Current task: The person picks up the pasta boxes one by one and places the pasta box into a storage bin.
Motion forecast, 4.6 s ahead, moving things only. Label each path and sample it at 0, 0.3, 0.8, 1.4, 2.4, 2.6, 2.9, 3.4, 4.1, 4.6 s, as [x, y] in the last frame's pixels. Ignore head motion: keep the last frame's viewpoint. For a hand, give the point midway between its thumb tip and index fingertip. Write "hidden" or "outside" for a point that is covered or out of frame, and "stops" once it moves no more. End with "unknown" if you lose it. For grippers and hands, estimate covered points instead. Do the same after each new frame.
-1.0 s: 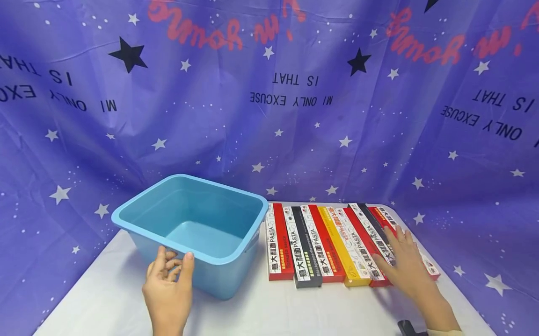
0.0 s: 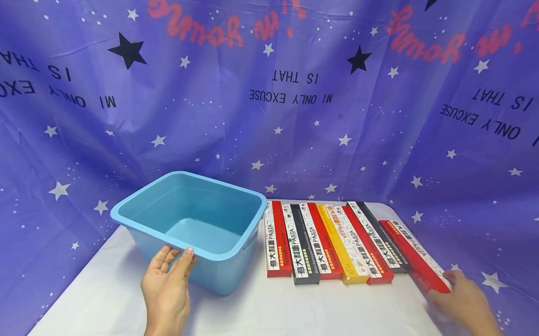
red and white pasta box: [414, 255] [431, 253] [407, 220] [289, 174] [210, 221] [206, 230] stops
black and white pasta box: [378, 235] [378, 235] [378, 235] [378, 235] [378, 235] [378, 235] [378, 235] [374, 229] [389, 250] [412, 254]
right hand: [439, 285] [456, 269] [430, 231] [325, 180] [228, 210] [232, 207] [278, 207] [381, 250] [406, 291] [440, 273]

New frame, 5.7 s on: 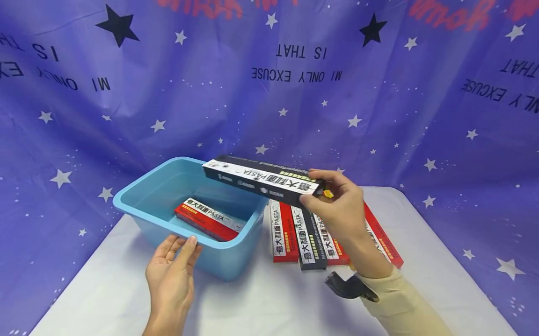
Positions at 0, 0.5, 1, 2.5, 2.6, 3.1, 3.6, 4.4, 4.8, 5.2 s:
black and white pasta box: [265, 181] [205, 216] [199, 226] stops
red and white pasta box: [382, 238] [382, 238] [382, 238] [390, 244] [397, 242] [399, 212] [324, 166] [220, 196] [211, 208] [211, 208]
right hand: [305, 188] [216, 215] [241, 216] [413, 271] [425, 263] [433, 227] [362, 176] [241, 188] [242, 197] [318, 210]

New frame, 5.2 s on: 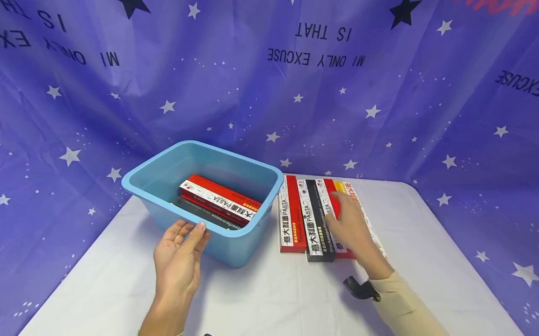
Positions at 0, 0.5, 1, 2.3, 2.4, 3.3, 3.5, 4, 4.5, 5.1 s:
yellow and white pasta box: [354, 202] [363, 232] [389, 232] [228, 192] [221, 198] [206, 209] stops
red and white pasta box: [331, 198] [331, 198] [331, 198] [331, 198] [331, 198] [331, 198] [331, 198] [336, 215] [348, 232] [381, 232]
right hand: [330, 204] [371, 264] [416, 254] [259, 193] [245, 195] [253, 209] [294, 204] [342, 232] [362, 264] [419, 245]

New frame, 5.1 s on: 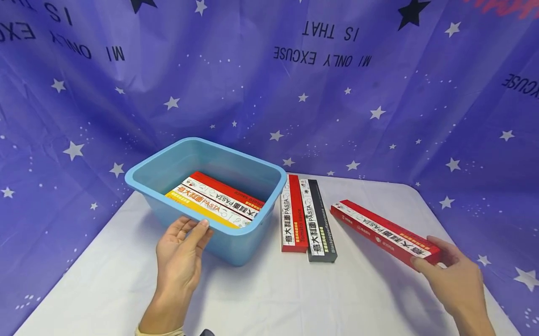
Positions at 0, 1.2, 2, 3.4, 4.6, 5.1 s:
red and white pasta box: [384, 234] [259, 158] [218, 194] stops
black and white pasta box: [318, 219] [318, 219] [318, 219] [359, 226] [294, 164] [217, 199]
right hand: [421, 248] [302, 157] [253, 184] [388, 237] [333, 167] [238, 193]

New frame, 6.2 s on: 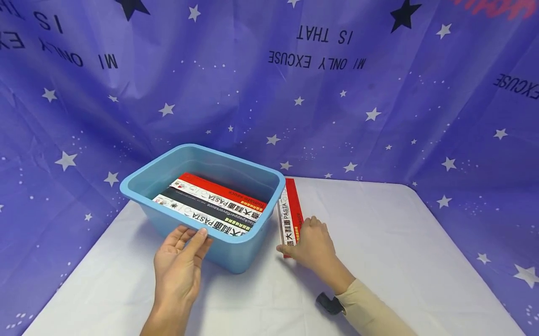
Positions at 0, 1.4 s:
red and white pasta box: [291, 215] [380, 213]
right hand: [290, 241] [427, 221]

